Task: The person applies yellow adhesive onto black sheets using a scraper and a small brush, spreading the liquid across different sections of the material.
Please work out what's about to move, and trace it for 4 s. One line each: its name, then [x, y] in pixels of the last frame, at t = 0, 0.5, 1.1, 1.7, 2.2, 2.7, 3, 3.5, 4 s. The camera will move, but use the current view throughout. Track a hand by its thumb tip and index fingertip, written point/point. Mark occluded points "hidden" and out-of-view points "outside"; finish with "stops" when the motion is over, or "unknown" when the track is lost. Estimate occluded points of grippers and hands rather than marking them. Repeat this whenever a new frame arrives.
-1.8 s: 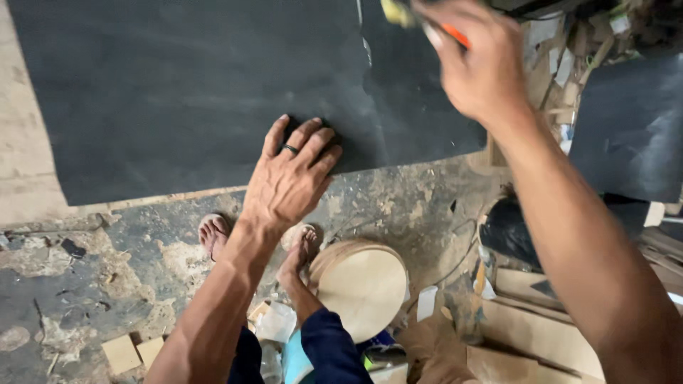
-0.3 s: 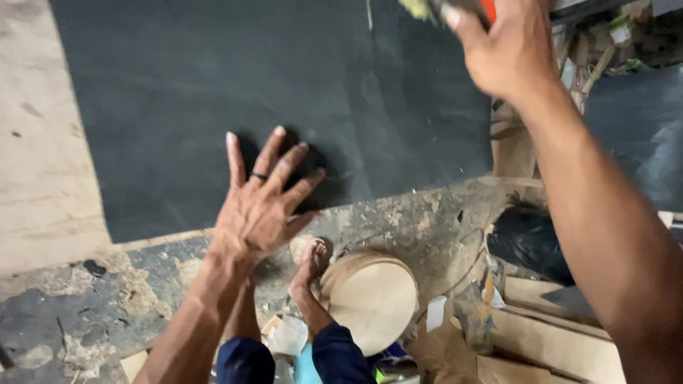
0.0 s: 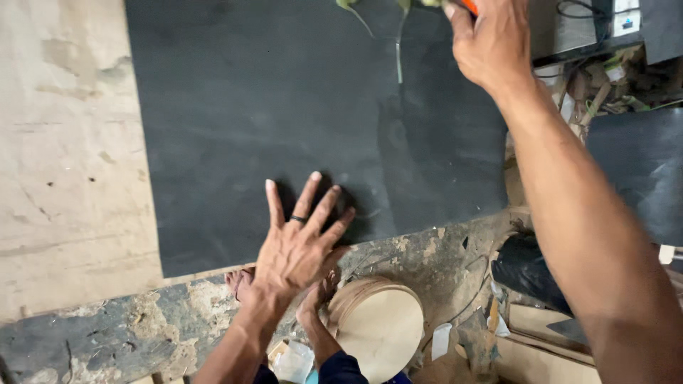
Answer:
metal scraper with orange handle: hidden [441, 36] [426, 7] [403, 189] [431, 156] [385, 192] [400, 270] [492, 216] [458, 139]
left hand: [351, 252]/[354, 210] [337, 239]/[343, 210] [342, 241]/[344, 208] [343, 249]/[348, 213] [340, 248]/[343, 217] [342, 249]/[339, 211] [341, 250]/[337, 211] [341, 238]/[338, 212] [363, 242]/[350, 206]

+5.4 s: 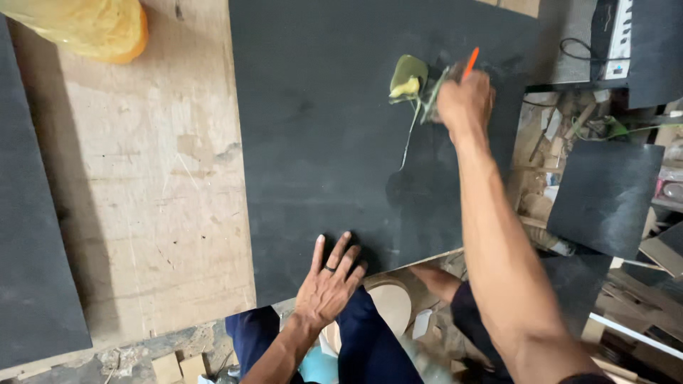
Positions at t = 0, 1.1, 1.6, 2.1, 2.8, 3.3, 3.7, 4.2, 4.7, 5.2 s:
metal scraper with orange handle: [450, 83] [438, 119] [404, 113] [417, 120] [391, 211] [392, 254] [394, 231] [389, 265] [384, 314] [420, 180]
left hand: [355, 279]/[363, 264] [356, 284]/[362, 270] [352, 284]/[357, 272] [347, 283]/[353, 272] [346, 286]/[352, 270] [346, 288]/[352, 265] [352, 286]/[354, 265] [347, 290]/[346, 250] [343, 296]/[345, 251] [301, 288]/[315, 267]
right hand: [456, 66]/[438, 86] [432, 126]/[442, 133] [413, 119]/[407, 106] [420, 129]/[426, 132] [409, 222]/[392, 210] [413, 258]/[391, 246] [409, 240]/[392, 227] [407, 273]/[390, 258] [404, 313]/[383, 304] [419, 185]/[405, 169]

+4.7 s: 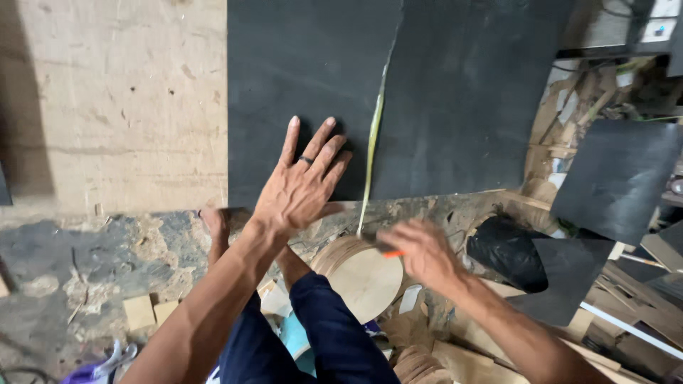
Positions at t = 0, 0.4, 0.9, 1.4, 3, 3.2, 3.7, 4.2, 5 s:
metal scraper with orange handle: [384, 246] [461, 34] outside outside outside [392, 57] [415, 80] outside [418, 67]
left hand: [341, 214]/[349, 157] [293, 188]/[312, 166] [298, 201]/[308, 166] stops
right hand: [408, 247]/[384, 235] [459, 41]/[443, 19] outside/[455, 17] outside outside [402, 68]/[386, 56] [413, 92]/[418, 104] outside [416, 80]/[425, 86]

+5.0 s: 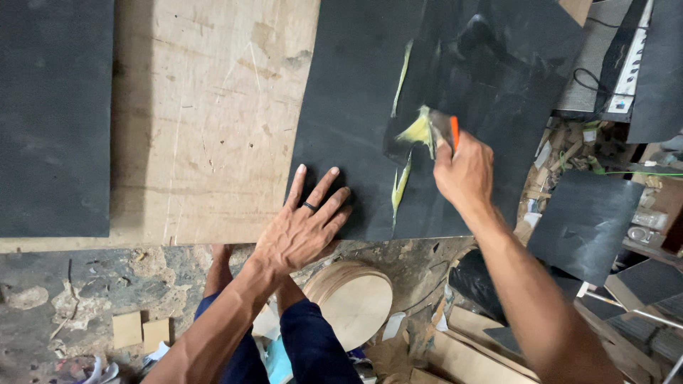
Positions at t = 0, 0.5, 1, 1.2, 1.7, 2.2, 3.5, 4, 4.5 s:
metal scraper with orange handle: [444, 131] [445, 51] [411, 175] [417, 166] [398, 213] [404, 194] [376, 268] [457, 150] [396, 82]
left hand: [336, 239]/[348, 209] [337, 232]/[347, 208] [334, 238]/[346, 209] [333, 241]/[346, 209] [334, 241]/[346, 209] [358, 238]/[363, 201] [351, 185]/[366, 164] [340, 144]/[361, 110] [318, 98]/[357, 37]
right hand: [442, 142]/[448, 146] [455, 64]/[456, 51] [427, 183]/[406, 170] [429, 177]/[413, 163] [419, 221]/[396, 203] [418, 203]/[400, 185] [397, 275]/[384, 266] [463, 155]/[446, 139] [429, 99]/[415, 60]

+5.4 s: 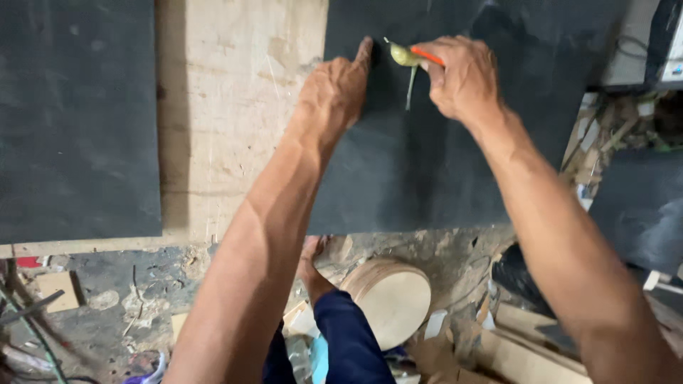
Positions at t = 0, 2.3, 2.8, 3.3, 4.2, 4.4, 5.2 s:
metal scraper with orange handle: [418, 54] [388, 220] [383, 221] [377, 259] [409, 107] [405, 80] [393, 48]
right hand: [429, 66]/[412, 49] [416, 225]/[391, 208] [417, 233]/[386, 211] [392, 261]/[378, 258] [436, 124]/[407, 98] [429, 102]/[406, 67] [399, 69]/[410, 70]

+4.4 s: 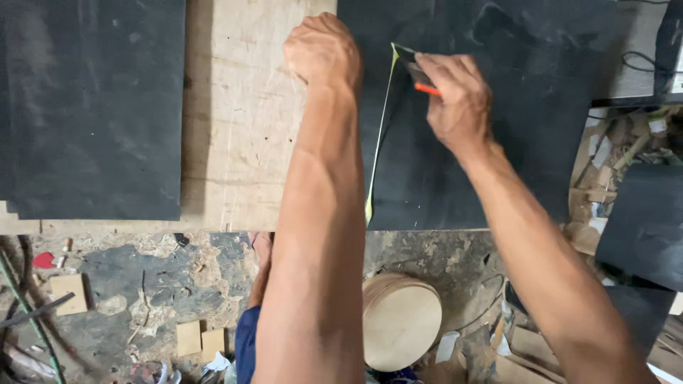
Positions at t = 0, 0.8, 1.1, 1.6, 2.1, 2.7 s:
metal scraper with orange handle: [416, 73] [404, 48] [401, 59] [429, 46] [379, 87] [374, 129]
left hand: [323, 42]/[332, 43] [332, 19]/outside [322, 11]/outside [333, 43]/outside [334, 36]/outside [341, 2]/outside
right hand: [440, 94]/[417, 59] [411, 68]/[421, 69] [429, 76]/[398, 52] [429, 69]/[435, 69] [409, 93]/[381, 76] [400, 132]/[373, 120]

